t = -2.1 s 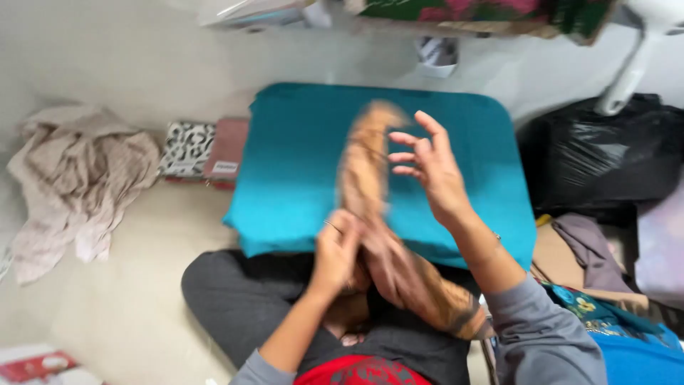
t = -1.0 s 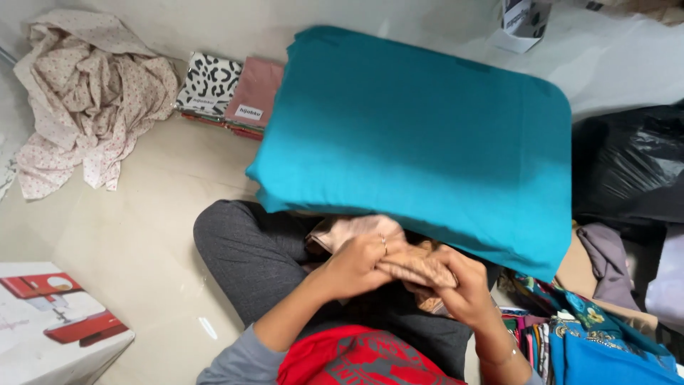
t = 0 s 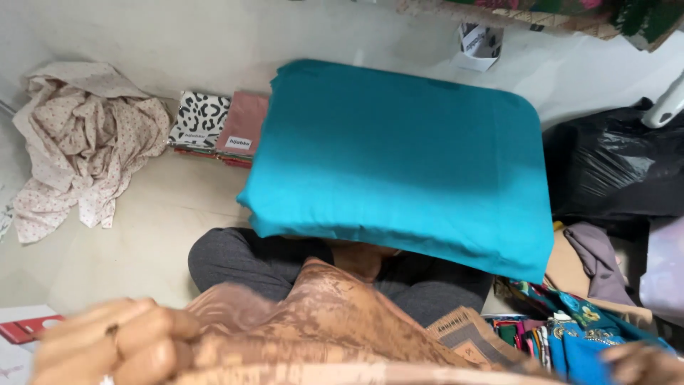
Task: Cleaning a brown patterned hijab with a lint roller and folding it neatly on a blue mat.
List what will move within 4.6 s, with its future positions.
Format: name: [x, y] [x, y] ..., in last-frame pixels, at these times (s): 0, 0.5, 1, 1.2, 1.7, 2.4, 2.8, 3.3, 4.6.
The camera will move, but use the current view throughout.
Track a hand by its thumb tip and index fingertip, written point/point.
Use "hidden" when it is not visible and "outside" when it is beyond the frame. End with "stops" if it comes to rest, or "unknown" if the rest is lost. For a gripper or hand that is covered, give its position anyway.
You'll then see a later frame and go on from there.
brown patterned hijab: [337, 337] [361, 290] [396, 223] [405, 213] [410, 218] [406, 216] [405, 230] [397, 245] [393, 250]

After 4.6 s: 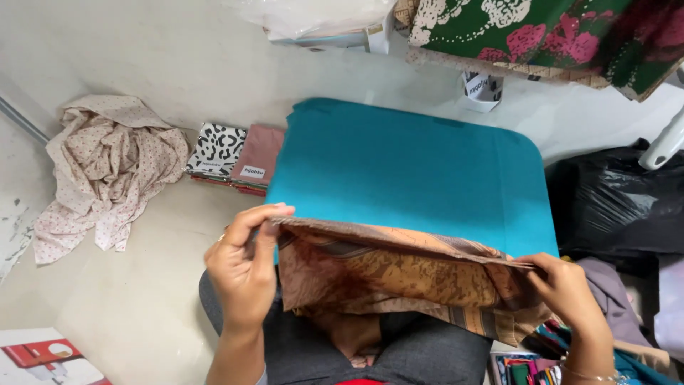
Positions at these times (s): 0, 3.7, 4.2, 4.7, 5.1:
brown patterned hijab: [406, 273] hidden hidden [437, 192] [406, 207]

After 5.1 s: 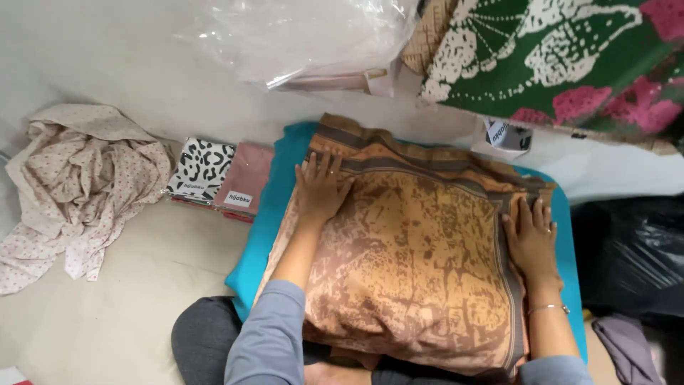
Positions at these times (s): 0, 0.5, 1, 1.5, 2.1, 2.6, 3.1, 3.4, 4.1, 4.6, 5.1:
brown patterned hijab: [411, 251] [412, 260] [418, 259] [417, 274] [415, 302] [422, 265] [422, 260] [423, 260] [416, 258] [416, 257] [426, 251]
left hand: [352, 180]/[337, 155] [261, 289]/[253, 282] [275, 325]/[264, 309] [263, 340]/[265, 335] outside/[253, 375] [309, 260]/[305, 239] [316, 154]/[309, 144] [320, 151]/[312, 144] [309, 142]/[303, 138] [308, 141]/[303, 138] [416, 195]/[413, 174]
right hand: [506, 220]/[524, 202] [577, 343]/[581, 339] [553, 381]/[570, 377] outside outside [568, 296]/[576, 286] [547, 208]/[563, 209] [557, 196]/[563, 192] [569, 181]/[571, 179] [554, 181]/[557, 185] [480, 198]/[494, 179]

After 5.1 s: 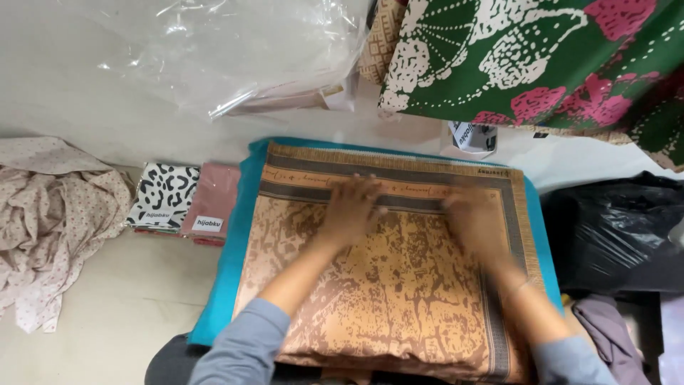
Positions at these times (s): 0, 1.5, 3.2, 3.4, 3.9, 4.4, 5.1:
white lint roller: hidden hidden [638, 286] [367, 274] [269, 200] [244, 168] [294, 189]
left hand: [381, 205]/[377, 184] [237, 348]/[223, 342] [287, 267]/[266, 236] stops
right hand: [445, 203]/[456, 183] [549, 374]/[534, 360] [610, 255]/[611, 259] [415, 296]/[420, 259] [303, 223]/[301, 194] [279, 184]/[283, 157] [318, 207]/[325, 180]

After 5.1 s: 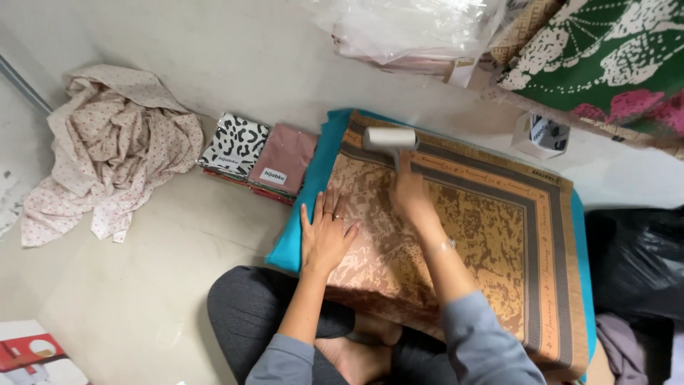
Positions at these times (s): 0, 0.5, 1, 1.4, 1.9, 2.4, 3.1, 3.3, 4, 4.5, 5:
white lint roller: [393, 148] [486, 210] [546, 211] [617, 183] [662, 207] [664, 289] [377, 224] [425, 267] [538, 224] [649, 294] [683, 258]
left hand: [358, 224]/[343, 194] [356, 224]/[342, 195] [355, 225]/[340, 195] [356, 221]/[340, 192] [352, 221]/[338, 190] [352, 221]/[336, 193] [343, 226]/[319, 184] [349, 223]/[332, 187] [353, 224]/[340, 196] [352, 226]/[339, 196] [349, 223]/[336, 191]
right hand: [394, 174]/[402, 152] [445, 228]/[449, 201] [456, 226]/[469, 200] [502, 193]/[516, 174] [549, 216]/[565, 200] [566, 306]/[582, 282] [378, 225]/[361, 203] [408, 270]/[396, 240] [487, 243]/[500, 212] [548, 298]/[570, 283] [554, 259]/[574, 237]

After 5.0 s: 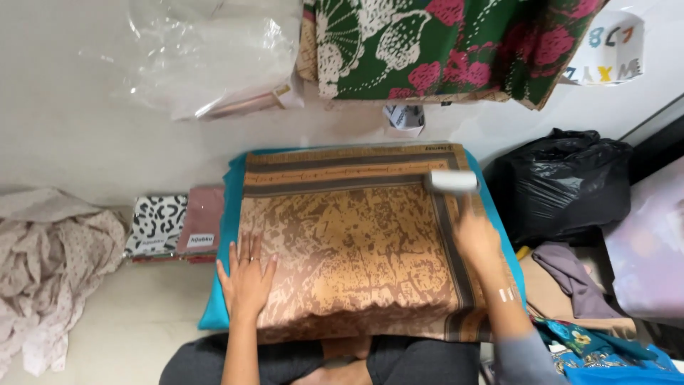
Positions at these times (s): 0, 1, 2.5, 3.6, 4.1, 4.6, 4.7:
brown patterned hijab: [358, 244] [358, 244] [378, 239] [379, 273] [393, 300] [389, 258] [383, 248]
white lint roller: [457, 189] [556, 136] [552, 133] [552, 133] [552, 133] [552, 133] hidden
left hand: [277, 259]/[256, 235] [266, 232]/[248, 216] [242, 194]/[242, 184] [248, 232]/[244, 219] [201, 298]/[181, 298] [152, 166]/[125, 167] [179, 164]/[161, 160]
right hand: [461, 217]/[470, 192] [572, 144]/[574, 126] [487, 177]/[487, 162] [481, 216]/[491, 210] [596, 288]/[606, 273] [576, 172]/[584, 140] [561, 136]/[570, 134]

